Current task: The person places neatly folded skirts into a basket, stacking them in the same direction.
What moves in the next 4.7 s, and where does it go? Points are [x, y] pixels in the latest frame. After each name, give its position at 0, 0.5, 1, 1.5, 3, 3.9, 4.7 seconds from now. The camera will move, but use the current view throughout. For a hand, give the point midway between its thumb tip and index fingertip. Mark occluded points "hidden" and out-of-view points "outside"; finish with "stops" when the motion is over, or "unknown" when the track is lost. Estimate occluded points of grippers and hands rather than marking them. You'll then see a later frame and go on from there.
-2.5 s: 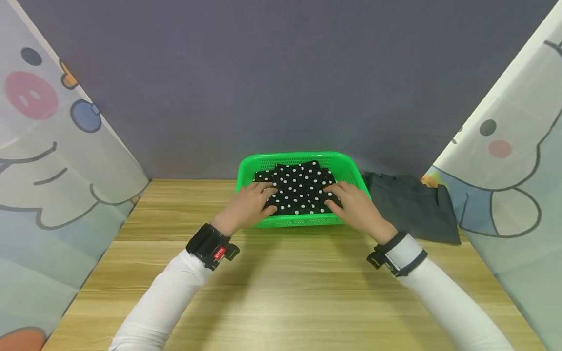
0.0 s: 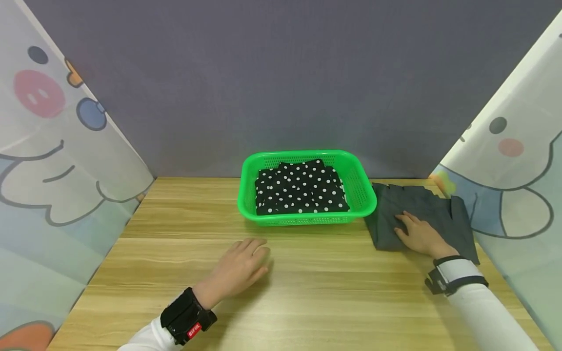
dark gray skirt: [421, 221] [425, 235] [423, 249] [418, 263] [345, 274] [319, 278] [310, 279]
left hand: [267, 265] [270, 265] [270, 267] [274, 269] [315, 286] [283, 287] [266, 276]
right hand: [400, 226] [403, 242] [403, 257] [398, 271] [331, 289] [335, 283] [357, 267]

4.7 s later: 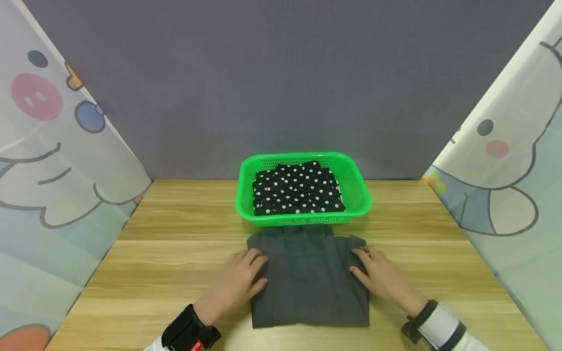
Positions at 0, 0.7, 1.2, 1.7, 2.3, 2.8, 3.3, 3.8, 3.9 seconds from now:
dark gray skirt: [308, 277] [308, 276] [306, 277] [305, 277] [307, 278] [310, 279] [313, 257] [310, 231] [310, 223]
left hand: [265, 275] [271, 272] [272, 274] [268, 275] [266, 277] [267, 286] [266, 266] [263, 236] [263, 228]
right hand: [354, 265] [337, 262] [329, 260] [330, 263] [340, 264] [348, 270] [355, 249] [353, 221] [353, 213]

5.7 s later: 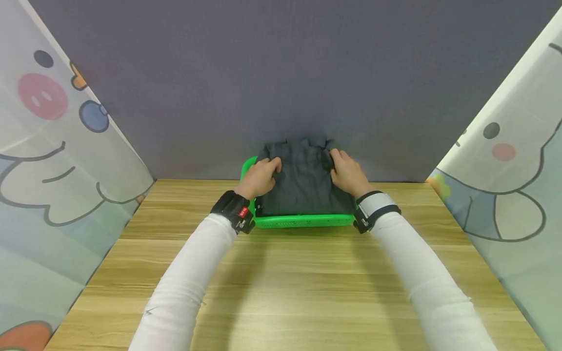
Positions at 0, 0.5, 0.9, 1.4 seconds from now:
left hand: [274, 175] [274, 179] [276, 182] [272, 190]
right hand: [334, 161] [332, 166] [334, 174] [329, 190]

